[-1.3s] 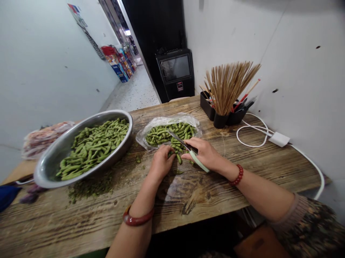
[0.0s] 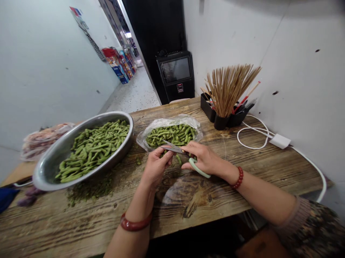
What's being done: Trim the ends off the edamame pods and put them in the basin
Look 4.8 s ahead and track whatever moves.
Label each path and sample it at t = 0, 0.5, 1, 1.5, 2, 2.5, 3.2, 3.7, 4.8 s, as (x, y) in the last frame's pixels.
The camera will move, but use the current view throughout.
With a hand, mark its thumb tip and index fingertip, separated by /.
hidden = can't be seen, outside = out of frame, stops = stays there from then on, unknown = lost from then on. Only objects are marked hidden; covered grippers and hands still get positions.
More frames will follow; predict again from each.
handful of green edamame pods: (164, 156) (163, 153) (161, 158) (166, 160) (160, 154) (171, 157) (174, 159) (164, 153) (164, 155)
left hand: (175, 152)/(175, 150) (172, 151)/(170, 149) (168, 149)/(164, 147) (174, 151)/(170, 150) (162, 147)/(162, 146) (179, 156)/(178, 158) (178, 161)/(180, 160) (174, 150)/(172, 150) (175, 152)/(174, 152)
right hand: (183, 168)/(179, 151) (183, 165)/(181, 151) (182, 167)/(179, 148) (182, 168)/(179, 151) (183, 161)/(182, 147) (183, 161)/(182, 146) (183, 160)/(182, 146) (183, 159)/(182, 144) (183, 166)/(181, 152)

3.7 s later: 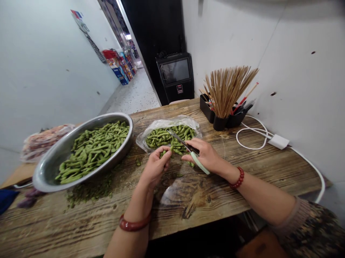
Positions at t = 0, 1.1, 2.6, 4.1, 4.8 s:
handful of green edamame pods: (163, 154) (163, 156) (160, 160) (163, 163) (163, 162)
left hand: (173, 151)/(172, 151) (174, 153)/(174, 153) (167, 150)/(164, 148) (170, 149)/(167, 153) (176, 157)/(177, 158)
right hand: (182, 160)/(182, 145) (183, 167)/(180, 153) (182, 169)/(178, 152) (183, 156)/(182, 144) (183, 157)/(182, 145)

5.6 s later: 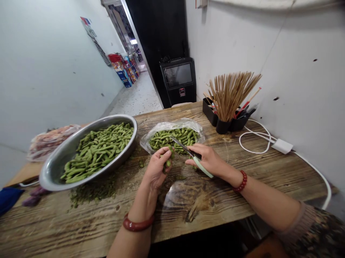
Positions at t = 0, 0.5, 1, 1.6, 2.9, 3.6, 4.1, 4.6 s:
scissors with pale green handles: (193, 157) (192, 158) (192, 160) (192, 158) (190, 159) (191, 159) (196, 151) (199, 150)
right hand: (186, 163)/(184, 151) (187, 168)/(183, 152) (186, 171)/(183, 155) (187, 166)/(185, 154) (186, 171)/(181, 151) (186, 168)/(182, 154) (188, 156)/(188, 144) (189, 154)/(188, 141)

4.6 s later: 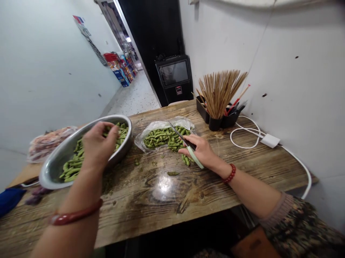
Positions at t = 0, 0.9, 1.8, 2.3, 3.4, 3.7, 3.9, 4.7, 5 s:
scissors with pale green handles: (188, 147) (195, 136) (200, 135) (201, 133) (187, 149) (187, 147) (186, 149) (185, 151) (184, 155)
right hand: (179, 151)/(179, 139) (185, 138)/(185, 131) (192, 127)/(193, 130) (191, 128)/(192, 127) (178, 154)/(177, 141) (178, 152)/(177, 143) (176, 154)/(176, 146) (176, 158)/(174, 149) (176, 164)/(174, 149)

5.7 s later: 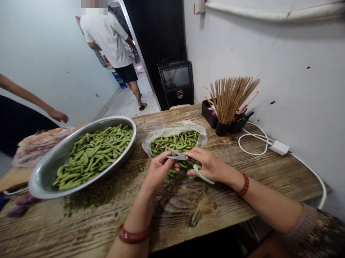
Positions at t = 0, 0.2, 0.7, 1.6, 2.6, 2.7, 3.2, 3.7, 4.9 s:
left hand: (178, 158)/(180, 156) (177, 158)/(176, 155) (181, 161)/(179, 158) (181, 162)/(179, 160) (172, 157)/(168, 155) (175, 158)/(171, 156) (181, 161)/(180, 157) (174, 157)/(174, 155) (178, 158)/(177, 156)

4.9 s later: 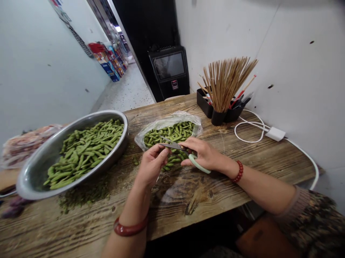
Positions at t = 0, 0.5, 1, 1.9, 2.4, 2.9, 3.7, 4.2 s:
left hand: (171, 150)/(170, 148) (173, 151)/(172, 149) (172, 152)/(172, 150) (169, 150)/(164, 148) (163, 148)/(160, 146) (165, 148)/(165, 149) (169, 151)/(166, 149) (171, 151)/(170, 148)

